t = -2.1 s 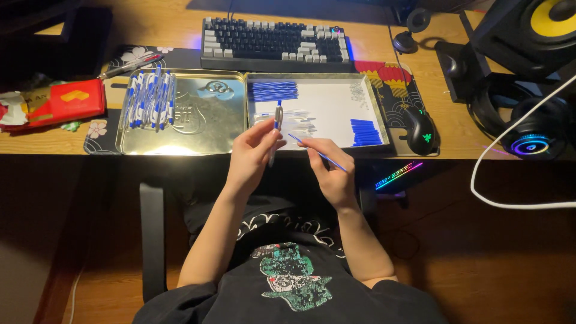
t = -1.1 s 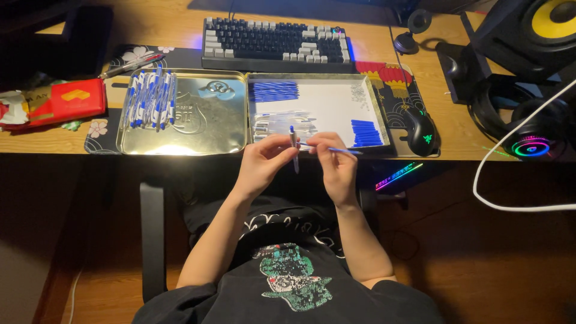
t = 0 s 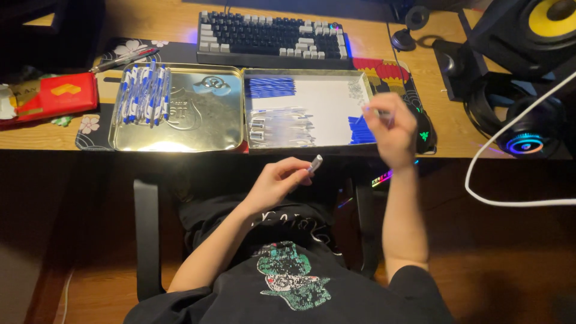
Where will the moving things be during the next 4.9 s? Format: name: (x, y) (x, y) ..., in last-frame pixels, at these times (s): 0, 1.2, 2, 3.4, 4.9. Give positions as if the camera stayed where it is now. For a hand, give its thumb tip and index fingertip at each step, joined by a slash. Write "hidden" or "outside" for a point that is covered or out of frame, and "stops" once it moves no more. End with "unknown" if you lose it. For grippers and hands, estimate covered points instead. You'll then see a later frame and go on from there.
clear pen barrel with white clip: (313, 167) (297, 150) (377, 66) hidden hidden
thin blue ink refill: (382, 114) (332, 156) (414, 87) (344, 102) (342, 75)
thin blue ink refill: hidden hidden (316, 156) (309, 139) hidden
left hand: (307, 173)/(314, 168) (272, 146)/(267, 133) (309, 174)/(312, 174) (302, 167)/(303, 169) (247, 80)/(245, 80)
right hand: (369, 111)/(366, 110) (319, 165)/(307, 146) (362, 81)/(352, 70) (318, 110)/(315, 107) (345, 78)/(346, 85)

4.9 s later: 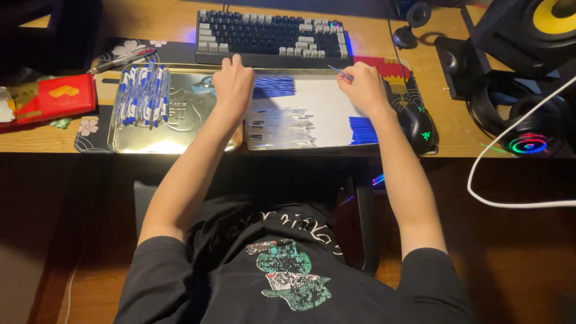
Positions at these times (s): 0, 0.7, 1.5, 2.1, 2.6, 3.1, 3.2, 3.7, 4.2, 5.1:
clear pen barrel with white clip: hidden (151, 67) (193, 77) (280, 114) (280, 117) (282, 124) (283, 127) (287, 142) (306, 144) (297, 153)
thin blue ink refill: (341, 73) (339, 82) (388, 72) (324, 136) (314, 145) (318, 141) (322, 138) (332, 122) (348, 129) (373, 119)
blue pen plunger: hidden hidden hidden (255, 109) (257, 112) (259, 118) (264, 121) (289, 124) (315, 135) (363, 128)
left hand: (245, 79)/(243, 79) (177, 84)/(163, 82) (186, 96)/(175, 62) (275, 114)/(269, 97) (277, 119)/(271, 103) (281, 124)/(275, 109) (287, 129)/(282, 116) (293, 136)/(290, 131) (309, 152)/(310, 142) (304, 153)/(306, 147)
right hand: (344, 76)/(345, 84) (336, 84)/(348, 97) (374, 76)/(365, 93) (307, 121)/(297, 115) (293, 132)/(285, 125) (294, 132)/(286, 127) (299, 131)/(288, 126) (321, 120)/(304, 113) (321, 127)/(316, 125) (363, 127)/(364, 124)

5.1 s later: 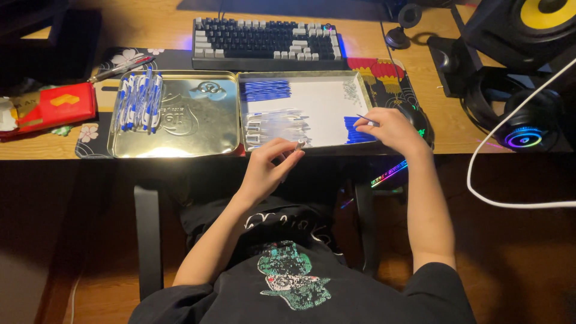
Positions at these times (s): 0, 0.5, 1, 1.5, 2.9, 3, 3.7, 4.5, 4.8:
clear pen barrel with white clip: (293, 155) (292, 160) (299, 158) (292, 144) (318, 81) hidden hidden hidden hidden
thin blue ink refill: (368, 120) (370, 125) (347, 140) (327, 147) (352, 85) hidden hidden (351, 74) (354, 81)
thin blue ink refill: hidden hidden hidden hidden (314, 158) (320, 165) (292, 137) (301, 137) (311, 124)
left hand: (300, 155)/(302, 148) (298, 153)/(300, 146) (288, 146)/(285, 127) (266, 136)/(265, 129) (303, 173)/(306, 169) (308, 179)/(311, 174) (292, 163)/(295, 159) (294, 163)/(297, 160) (291, 149)/(293, 146)
right hand: (358, 128)/(359, 125) (359, 134)/(359, 131) (333, 141)/(328, 138) (314, 160)/(309, 148) (326, 89)/(319, 79) (304, 110)/(301, 89) (283, 133)/(284, 132) (340, 83)/(341, 81) (355, 86)/(356, 88)

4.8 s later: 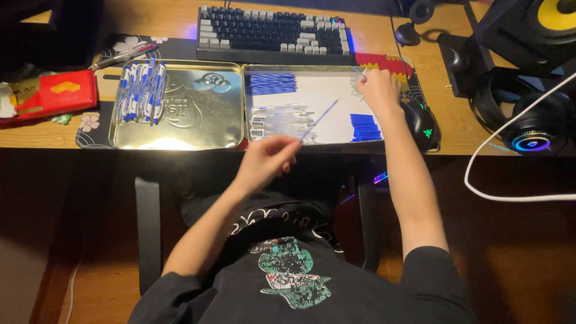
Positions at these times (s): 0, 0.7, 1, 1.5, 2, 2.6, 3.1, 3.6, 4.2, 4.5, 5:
clear pen barrel with white clip: hidden hidden hidden hidden (160, 74) (192, 73) (260, 125) (289, 161) (254, 183) (261, 160) (277, 173)
thin blue ink refill: (362, 76) (398, 74) hidden hidden hidden hidden hidden hidden hidden hidden hidden
blue pen plunger: hidden hidden hidden hidden hidden hidden hidden (248, 150) (258, 138) (263, 133) (267, 136)
black computer mouse with green logo: (422, 126) (427, 119) (428, 117) (417, 113) (422, 104) (421, 105) (424, 113) stops
left hand: (297, 145)/(299, 142) (247, 80)/(248, 84) (241, 77)/(238, 82) (185, 92)/(174, 91) (178, 97)/(173, 96) (188, 91)/(186, 69) (242, 136)/(244, 131) (270, 152)/(271, 145) (252, 139)/(268, 152) (252, 137)/(278, 140) (271, 147)/(279, 145)
right hand: (362, 82)/(363, 84) (397, 76)/(396, 83) (413, 97)/(412, 96) (403, 107)/(413, 98) (407, 95)/(416, 87) (407, 96)/(417, 89) (411, 102)/(425, 94) (414, 103)/(426, 95) (410, 104)/(423, 97) stops

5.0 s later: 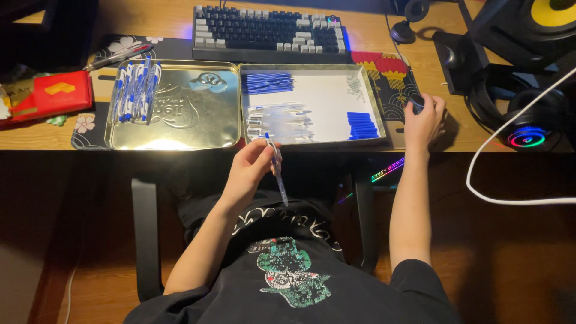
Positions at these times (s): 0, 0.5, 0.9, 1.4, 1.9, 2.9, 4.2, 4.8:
clear pen barrel with white clip: (277, 173) (276, 174) (277, 175) (277, 175) (288, 175) (278, 148) (286, 165) (290, 165)
blue pen plunger: (267, 136) (264, 138) (267, 139) (269, 138) (276, 143) (257, 139) (282, 151) (298, 161)
left hand: (271, 147)/(279, 145) (273, 151)/(273, 149) (274, 150)/(276, 148) (275, 150)/(278, 147) (283, 157)/(285, 150) (277, 148)/(274, 138) (291, 161)/(287, 154) (296, 168)/(296, 159)
right hand: (408, 105)/(420, 98) (412, 105)/(427, 100) (413, 105)/(427, 99) (412, 101)/(418, 97) (423, 92)/(426, 89) (294, 158)/(286, 151) (305, 150)/(292, 145) (294, 163)/(294, 157)

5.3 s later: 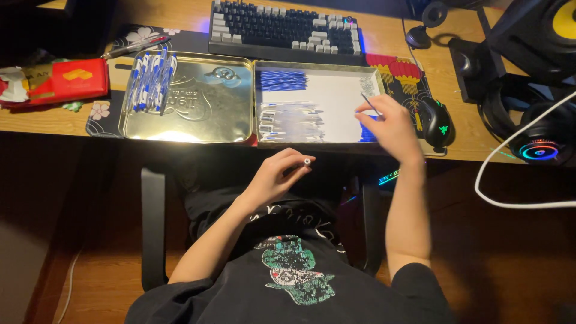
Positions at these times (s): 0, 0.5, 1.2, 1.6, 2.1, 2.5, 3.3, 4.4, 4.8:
clear pen barrel with white clip: (307, 162) (310, 163) (309, 162) (309, 161) (307, 161) (306, 161) (307, 162) (310, 156) (342, 102)
thin blue ink refill: (372, 105) hidden hidden hidden hidden hidden hidden hidden (386, 115)
black computer mouse with green logo: (436, 122) (436, 122) (435, 123) (429, 123) (410, 110) (411, 108) (412, 112) (416, 117) (416, 117)
left hand: (309, 169)/(314, 163) (312, 171)/(317, 164) (311, 171)/(316, 163) (310, 170)/(315, 162) (308, 170)/(312, 162) (308, 169)/(312, 162) (308, 170)/(312, 165) (286, 144)/(295, 141) (298, 161)/(306, 162)
right hand: (359, 115)/(359, 110) (381, 126)/(381, 122) (430, 107)/(436, 100) (418, 115)/(429, 103) (400, 107)/(410, 91) (401, 107)/(412, 92) (402, 108)/(412, 95) (304, 162)/(300, 149) (328, 111)/(330, 105)

